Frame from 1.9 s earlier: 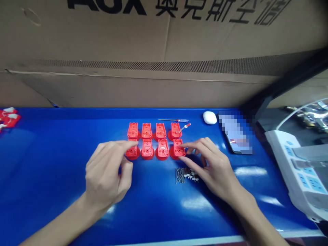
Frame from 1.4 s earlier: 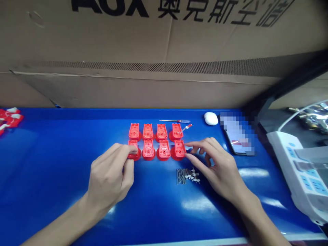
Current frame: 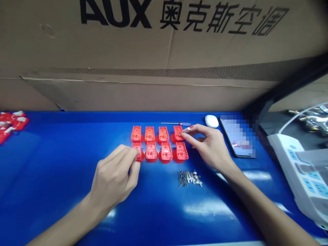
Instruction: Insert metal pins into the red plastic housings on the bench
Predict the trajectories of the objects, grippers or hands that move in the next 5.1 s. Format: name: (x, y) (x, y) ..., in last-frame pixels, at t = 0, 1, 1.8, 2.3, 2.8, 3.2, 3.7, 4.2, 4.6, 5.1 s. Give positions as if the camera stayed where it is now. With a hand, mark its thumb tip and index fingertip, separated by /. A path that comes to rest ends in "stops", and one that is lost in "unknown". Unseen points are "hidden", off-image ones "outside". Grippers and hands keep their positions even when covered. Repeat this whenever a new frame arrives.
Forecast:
red plastic housing: (177, 134) (184, 133) (186, 136) (187, 138) (182, 148) (156, 182) (151, 170) (153, 171) (154, 173) (155, 175)
thin metal pin: hidden hidden hidden hidden hidden (170, 180) (167, 171) (167, 173) (170, 176) (171, 177)
left hand: (134, 157)/(141, 160) (139, 152)/(135, 147) (140, 153)/(137, 154) (140, 153)/(137, 155) (150, 167)/(149, 154) (163, 186)/(165, 166) (159, 176)/(162, 162) (157, 176)/(162, 165) (158, 178)/(165, 168) (158, 179)/(165, 170)
right hand: (183, 134)/(184, 135) (193, 134)/(192, 133) (196, 134)/(195, 136) (198, 136)/(197, 137) (192, 146)/(190, 146) (169, 189)/(166, 182) (185, 173)/(183, 170) (196, 169)/(192, 168) (198, 170)/(200, 173) (198, 171)/(200, 174)

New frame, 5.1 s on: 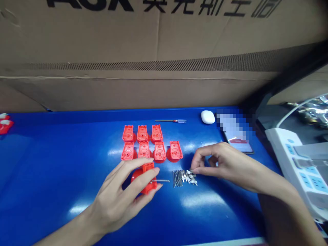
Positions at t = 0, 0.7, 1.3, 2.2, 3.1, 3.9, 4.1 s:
red plastic housing: (146, 178) (146, 179) (147, 180) (148, 182) (154, 199) (150, 183) (153, 187)
thin metal pin: (162, 180) (163, 182) (164, 183) (165, 185) (165, 199) hidden hidden
left hand: (150, 182)/(156, 173) (150, 182)/(157, 174) (151, 182)/(159, 175) (151, 185)/(159, 177) (155, 200)/(163, 183) (152, 185)/(160, 168) (153, 188)/(163, 172)
right hand: (192, 172)/(194, 174) (192, 173)/(194, 175) (203, 197)/(194, 192) (198, 191)/(193, 187) (178, 206)/(172, 203) (205, 195)/(198, 188) (195, 194)/(188, 186)

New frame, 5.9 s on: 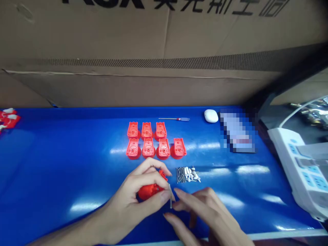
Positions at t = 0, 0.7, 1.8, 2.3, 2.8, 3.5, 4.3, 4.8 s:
red plastic housing: (152, 187) (148, 179) (146, 176) (138, 170) stops
thin metal pin: hidden hidden hidden hidden (169, 177) (169, 187) (166, 179) (163, 174)
left hand: (168, 192)/(169, 202) (165, 183)/(166, 192) (161, 175)/(163, 184) (149, 168)/(155, 174) (149, 167)/(155, 174) (150, 169)/(157, 175) stops
right hand: (177, 208)/(174, 192) (184, 188)/(181, 170) (179, 184)/(174, 169) (160, 189)/(157, 169) (181, 191)/(171, 177) (178, 197)/(169, 186) (186, 185)/(179, 175) (172, 185)/(172, 168)

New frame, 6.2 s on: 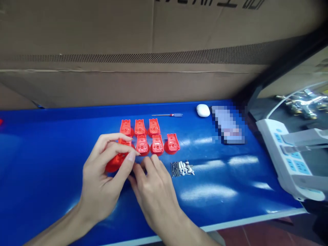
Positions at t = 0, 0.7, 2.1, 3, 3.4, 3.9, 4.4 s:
red plastic housing: (118, 159) (123, 159) (148, 187) (148, 183) (147, 178) stops
left hand: (130, 152)/(135, 156) (136, 155)/(141, 160) (161, 199)/(163, 161) (162, 193)/(166, 168) (159, 186)/(163, 168) stops
right hand: (133, 172)/(132, 168) (181, 177)/(179, 165) (168, 194)/(161, 193) (201, 180)/(199, 175) (194, 179)/(190, 175) (189, 173)/(185, 170) (188, 171)/(184, 168)

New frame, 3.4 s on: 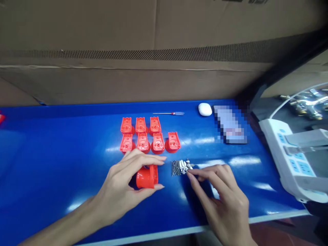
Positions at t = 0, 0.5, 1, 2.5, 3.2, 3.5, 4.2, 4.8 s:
red plastic housing: (148, 176) (147, 176) (147, 175) (153, 182) (155, 182) (155, 184) (189, 130) (168, 122)
left hand: (159, 184)/(163, 166) (160, 183)/(162, 165) (160, 184)/(162, 165) (156, 189)/(164, 171) (157, 191)/(166, 172) (158, 195)/(161, 166) (157, 187)/(156, 159) (151, 193)/(168, 190)
right hand: (194, 178)/(190, 174) (189, 172)/(186, 169) (189, 170)/(185, 167) (171, 187)/(164, 186) (175, 190)/(167, 185) (162, 198)/(162, 171) (193, 140)/(193, 122) (173, 125)/(168, 116)

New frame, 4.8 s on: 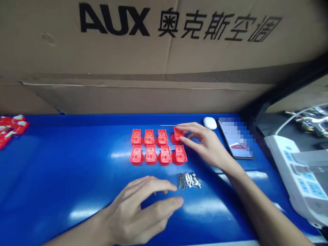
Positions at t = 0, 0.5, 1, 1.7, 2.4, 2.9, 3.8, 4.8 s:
red plastic housing: (136, 137) (136, 137) (136, 137) (136, 137) (137, 137) (134, 141) (152, 186) (151, 186)
red plastic housing: (136, 154) (136, 154) (136, 154) (136, 154) (134, 155) (136, 189) (168, 189) (168, 185)
right hand: (182, 138)/(176, 130) (183, 139)/(176, 132) (183, 139)/(175, 133) (193, 139)/(187, 131) (142, 180)/(132, 163) (143, 222)/(131, 203) (177, 207)/(167, 198) (180, 202)/(168, 196)

